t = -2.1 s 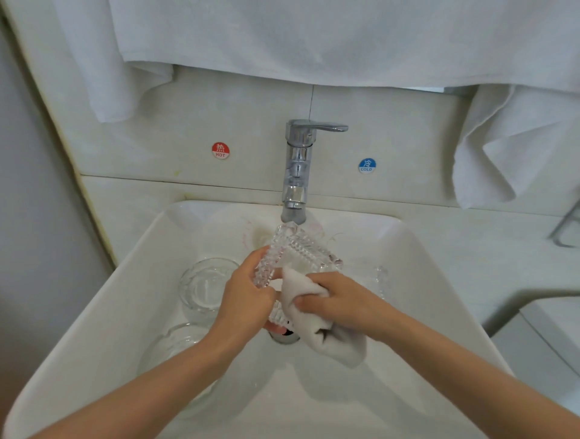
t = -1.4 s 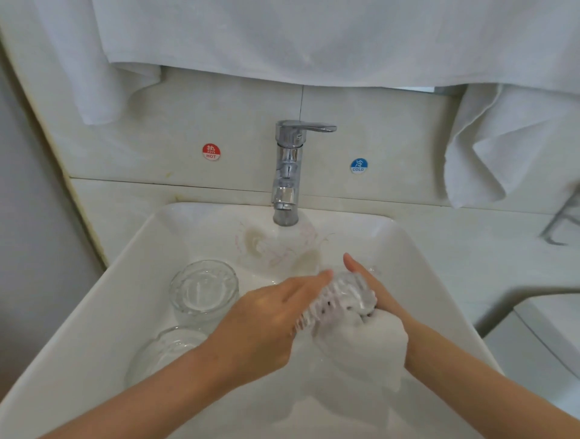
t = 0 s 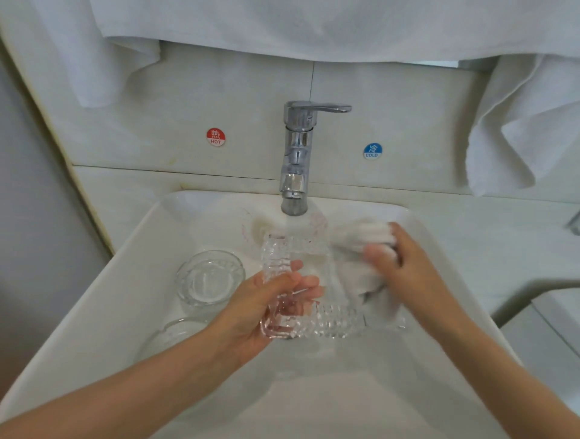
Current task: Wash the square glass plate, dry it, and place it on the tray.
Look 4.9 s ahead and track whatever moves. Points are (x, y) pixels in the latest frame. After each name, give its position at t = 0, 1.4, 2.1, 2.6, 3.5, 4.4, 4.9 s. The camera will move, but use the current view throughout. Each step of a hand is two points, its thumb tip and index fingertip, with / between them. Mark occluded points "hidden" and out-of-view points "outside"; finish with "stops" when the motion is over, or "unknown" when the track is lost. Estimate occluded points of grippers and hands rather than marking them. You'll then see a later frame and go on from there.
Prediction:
square ribbed glass plate: (313, 288) (310, 290) (318, 306) (310, 301) (303, 289) (276, 282) (283, 287)
small white cloth: (364, 262) (370, 270) (317, 256) (334, 247) (368, 275) (298, 287) (318, 272)
left hand: (303, 281)/(307, 265) (301, 275)/(296, 272) (319, 293)/(317, 275) (312, 289)/(306, 271) (285, 247)/(311, 252) (283, 254)/(290, 266) (287, 254)/(302, 261)
right hand: (358, 241)/(360, 231) (364, 279)/(357, 254) (310, 262)/(303, 235) (327, 256)/(321, 229) (362, 254)/(340, 249) (288, 302)/(309, 271) (309, 284)/(323, 251)

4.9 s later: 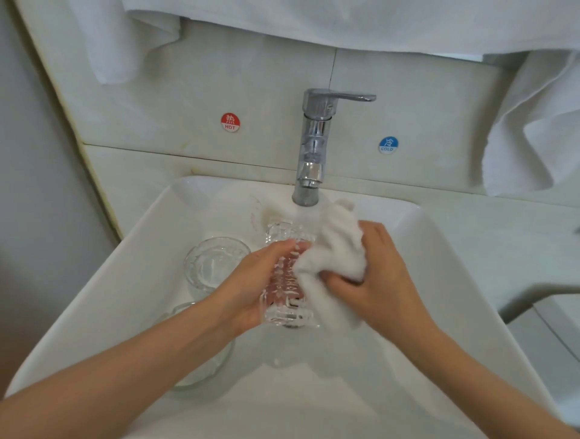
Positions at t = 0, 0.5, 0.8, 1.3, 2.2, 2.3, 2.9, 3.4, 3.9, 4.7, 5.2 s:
square ribbed glass plate: (295, 276) (311, 283) (303, 297) (315, 285) (317, 292) (317, 292) (327, 289) (362, 294) (361, 286) outside outside
small white cloth: (333, 262) (338, 237) (315, 269) (398, 242) (439, 270) (439, 271) (450, 267) stops
left hand: (300, 243)/(315, 251) (299, 249)/(315, 256) (304, 253)/(319, 263) (302, 248)/(320, 255) (311, 258)/(327, 265) (312, 259)/(328, 265) (344, 294)/(338, 295) (372, 327)/(352, 256) (340, 344)/(333, 283) (448, 303)/(474, 245) outside
right hand: (322, 274)/(337, 242) (320, 265)/(335, 229) (301, 305)/(304, 251) (398, 244)/(396, 212) (476, 236)/(459, 229) (460, 241)/(447, 238) (367, 241)/(340, 270) (389, 285)/(372, 266) (362, 277)/(362, 270) (564, 343)/(538, 326) outside

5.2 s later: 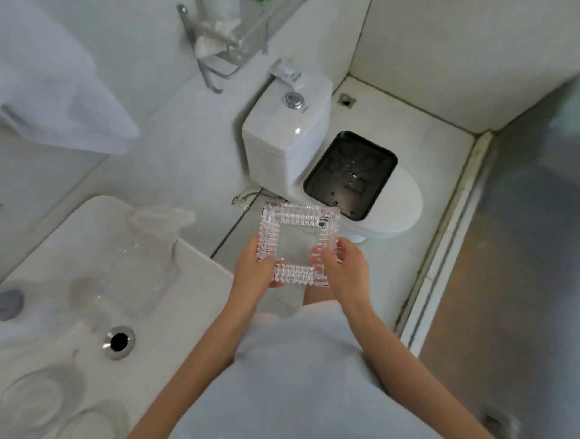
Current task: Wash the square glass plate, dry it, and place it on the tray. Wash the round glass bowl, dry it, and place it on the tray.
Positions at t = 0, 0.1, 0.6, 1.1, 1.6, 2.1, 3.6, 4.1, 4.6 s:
square ribbed glass plate: (297, 245) (318, 225) (386, 156) (361, 152) (350, 154) (346, 153) stops
left hand: (276, 251)/(278, 232) (300, 228)/(302, 210) (383, 146)/(393, 131) (353, 137)/(355, 139) (339, 141)/(342, 141) (333, 144)/(333, 139) (304, 160)/(315, 158) (303, 245)/(313, 235) (213, 375)/(216, 360)
right hand: (324, 247)/(320, 244) (343, 227)/(343, 227) (407, 160)/(409, 161) (369, 156)/(372, 155) (358, 156)/(358, 158) (355, 155)/(358, 156) (390, 151)/(384, 142) (367, 198)/(358, 194) (282, 251)/(272, 254)

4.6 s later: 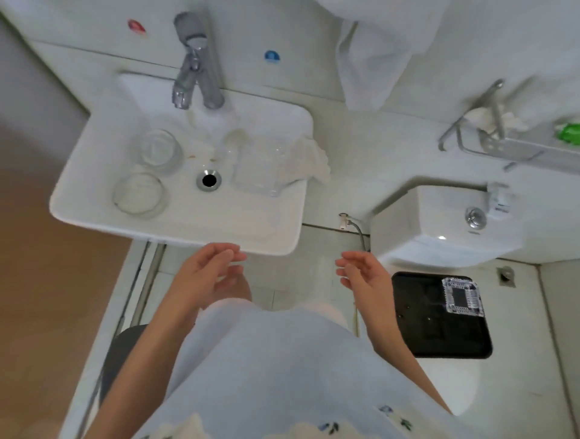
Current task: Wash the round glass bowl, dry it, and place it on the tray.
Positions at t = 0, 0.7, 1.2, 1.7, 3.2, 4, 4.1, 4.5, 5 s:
small round fluted glass bowl: (157, 148) (157, 148) (157, 148) (161, 148) (194, 127) (199, 139) (200, 140) (200, 144) (200, 149)
left hand: (229, 252)/(240, 249) (87, 197)/(92, 194) (130, 159)/(127, 147) (137, 153)/(140, 141) (172, 116)/(186, 119) (180, 126)/(191, 135) (180, 127)/(192, 134) (181, 131)/(189, 140) (183, 132)/(189, 141)
right hand: (347, 265)/(341, 257) (183, 196)/(171, 184) (186, 166)/(182, 161) (176, 151)/(176, 157) (203, 47)/(187, 61) (200, 39)/(185, 53) (204, 39)/(191, 56) (203, 125)/(201, 132) (210, 133)/(209, 142)

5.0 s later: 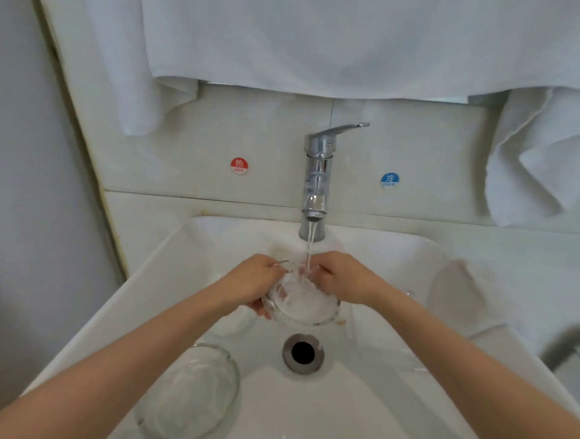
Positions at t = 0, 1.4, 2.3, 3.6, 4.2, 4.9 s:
small round fluted glass bowl: (302, 295) (295, 306) (288, 285) stops
left hand: (282, 269)/(284, 285) (278, 265)/(278, 275) (268, 257)/(267, 267) (274, 248)/(274, 252) (267, 249)/(269, 249) (268, 253)/(268, 260)
right hand: (316, 271)/(314, 284) (310, 275)/(308, 283) (316, 283)/(307, 296) (287, 317)/(284, 317) (288, 313)/(281, 311) (310, 288)/(300, 307)

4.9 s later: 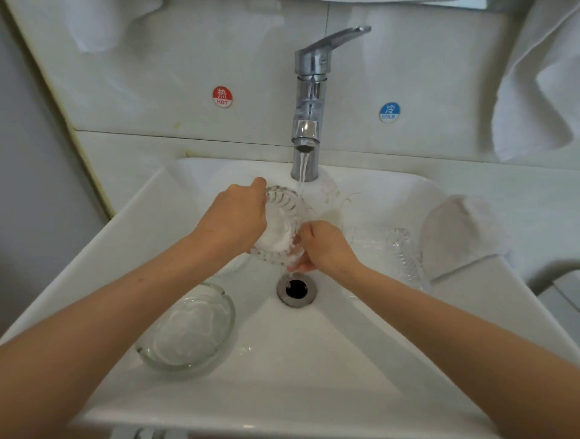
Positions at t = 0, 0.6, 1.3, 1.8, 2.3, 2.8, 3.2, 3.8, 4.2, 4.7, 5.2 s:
small round fluted glass bowl: (276, 224) (288, 235) (287, 227) (281, 223) (290, 234) (288, 240) (289, 239) (293, 252) (281, 229) (280, 220) (274, 216)
left hand: (258, 190)/(258, 199) (278, 197)/(268, 207) (261, 208)/(268, 209) (253, 199)/(259, 202) (261, 210)/(266, 214) (264, 202)/(266, 214) (267, 203)/(267, 218) (276, 210)/(278, 219) (261, 196)/(264, 201) (261, 185)/(259, 195) (271, 175)/(259, 180)
right hand: (303, 228)/(292, 246) (316, 217)/(301, 215) (314, 223)/(309, 238) (308, 226)/(304, 244) (311, 215)/(309, 231) (306, 208)/(284, 204) (310, 202)/(294, 210) (292, 212)/(298, 218) (304, 216)/(300, 237) (305, 223)/(294, 239) (291, 231)/(281, 246)

